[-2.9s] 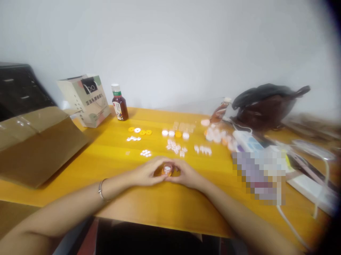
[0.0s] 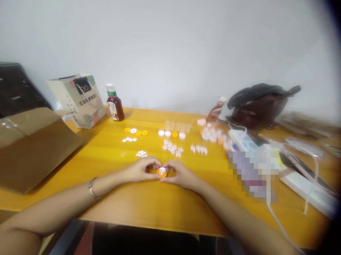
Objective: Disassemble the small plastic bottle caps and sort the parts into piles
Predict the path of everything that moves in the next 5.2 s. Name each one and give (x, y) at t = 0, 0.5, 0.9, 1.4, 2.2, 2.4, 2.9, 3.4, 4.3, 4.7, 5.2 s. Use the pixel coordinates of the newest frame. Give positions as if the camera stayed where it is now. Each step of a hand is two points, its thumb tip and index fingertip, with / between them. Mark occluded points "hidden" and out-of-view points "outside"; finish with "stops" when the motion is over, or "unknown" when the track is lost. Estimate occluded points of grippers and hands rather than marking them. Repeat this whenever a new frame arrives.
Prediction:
small white pump insert: (163, 170) (163, 170) (162, 170) (161, 163) (164, 165) (164, 165) (165, 164) (165, 164) (166, 166) (167, 166) (164, 163)
left hand: (160, 177)/(162, 169) (163, 176)/(164, 171) (163, 171)/(165, 171) (163, 166)/(159, 165) (167, 171)/(167, 162) (166, 170)/(169, 162) (163, 168)/(166, 160) (161, 166)/(167, 161) (163, 169)/(168, 166) (163, 169)/(168, 166) (161, 167)/(165, 160)
right hand: (161, 181)/(162, 172) (161, 180)/(162, 173) (162, 179)/(164, 174) (164, 181)/(159, 167) (165, 167)/(161, 169) (165, 166)/(161, 168) (165, 164)/(163, 168) (166, 162)/(163, 164) (166, 165)/(164, 167) (167, 165)/(165, 167) (168, 161)/(168, 167)

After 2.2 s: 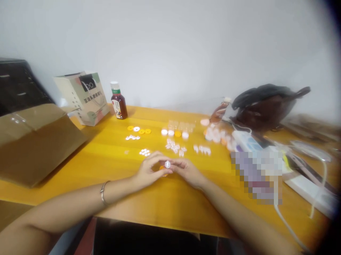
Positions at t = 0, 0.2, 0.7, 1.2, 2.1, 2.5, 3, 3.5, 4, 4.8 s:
small white pump insert: (167, 164) (168, 164) (168, 163) (168, 163) (170, 165) (170, 165) (167, 162) (167, 163) (167, 162) (162, 154)
left hand: (170, 170)/(171, 161) (169, 169)/(172, 161) (167, 167)/(169, 159) (164, 165)/(171, 160) (167, 168)/(172, 165) (167, 168)/(172, 165) (164, 166)/(168, 159) (165, 165)/(168, 160) (165, 165)/(168, 159) (161, 158)/(163, 152)
right hand: (168, 166)/(164, 168) (169, 165)/(165, 167) (168, 163)/(166, 167) (170, 161)/(166, 163) (169, 164)/(167, 166) (170, 164)/(168, 166) (171, 160)/(171, 166) (170, 161)/(172, 170) (172, 161)/(176, 169) (181, 149)/(180, 151)

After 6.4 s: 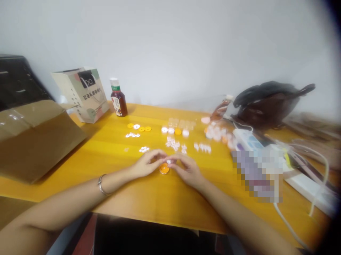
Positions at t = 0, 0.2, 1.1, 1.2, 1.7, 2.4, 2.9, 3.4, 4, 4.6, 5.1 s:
small white pump insert: (169, 161) (169, 162) (167, 163) (167, 163) (166, 160) (160, 152) (163, 154) (164, 156) (167, 165) (217, 148) (214, 150)
left hand: (165, 160)/(167, 158) (165, 160)/(165, 164) (166, 159)/(164, 165) (166, 159)/(164, 165) (165, 158)/(163, 163) (160, 150)/(159, 156) (162, 152)/(161, 157) (162, 154)/(162, 159) (166, 160)/(164, 166) stops
right hand: (169, 165)/(166, 161) (168, 166)/(167, 161) (170, 160)/(171, 169) (170, 160)/(172, 169) (172, 157)/(172, 166) (177, 153)/(176, 157) (172, 147)/(173, 147) (173, 155)/(173, 159) (169, 166)/(165, 164) (218, 144)/(218, 145) (214, 143)/(214, 145)

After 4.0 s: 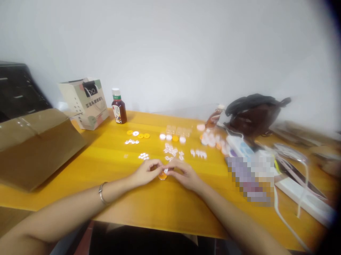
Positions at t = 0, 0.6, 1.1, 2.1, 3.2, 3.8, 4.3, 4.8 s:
small white pump insert: (166, 171) (212, 154) (209, 156) hidden hidden hidden hidden hidden
left hand: (165, 166)/(163, 172) (163, 167)/(163, 170) (163, 168)/(164, 171) (164, 185)/(166, 167) (165, 186)/(166, 169) (164, 185)/(166, 169) (163, 183)/(164, 171) (165, 182)/(163, 172)
right hand: (168, 172)/(164, 170) (213, 151)/(212, 152) (209, 150)/(209, 151) (176, 157)/(175, 147) (164, 153)/(167, 142) (166, 154)/(163, 149) (163, 180)/(166, 169) (165, 178)/(166, 172)

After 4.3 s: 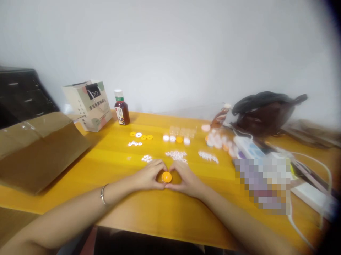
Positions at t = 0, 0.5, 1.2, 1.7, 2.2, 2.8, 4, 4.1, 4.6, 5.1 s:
orange round cap part: (167, 177) (168, 176) (172, 135) (167, 135) stops
left hand: (167, 187)/(168, 174) (170, 186)/(167, 175) (168, 186)/(169, 175) (168, 186)/(169, 175) (168, 186)/(170, 175) (168, 187)/(169, 172) (164, 182)/(164, 182) (164, 179)/(164, 180) (146, 155)/(145, 157) (152, 160)/(153, 160)
right hand: (167, 185)/(170, 173) (169, 182)/(170, 176) (172, 139)/(174, 136) (166, 138)/(169, 136) (171, 148)/(170, 149) (169, 188)/(169, 175) (167, 185)/(169, 180) stops

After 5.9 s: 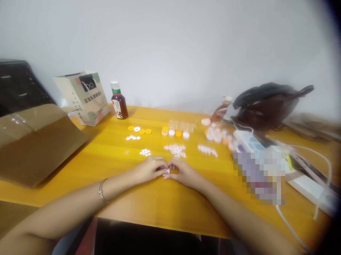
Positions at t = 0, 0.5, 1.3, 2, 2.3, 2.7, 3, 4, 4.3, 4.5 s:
left hand: (169, 173)/(168, 172) (168, 173)/(169, 172) (150, 154)/(145, 155) (164, 169)/(163, 169) (163, 169)/(162, 169) (162, 170)/(163, 170) (163, 170)/(164, 171) (130, 146)/(131, 146) (125, 152)/(127, 153) (124, 152)/(127, 154)

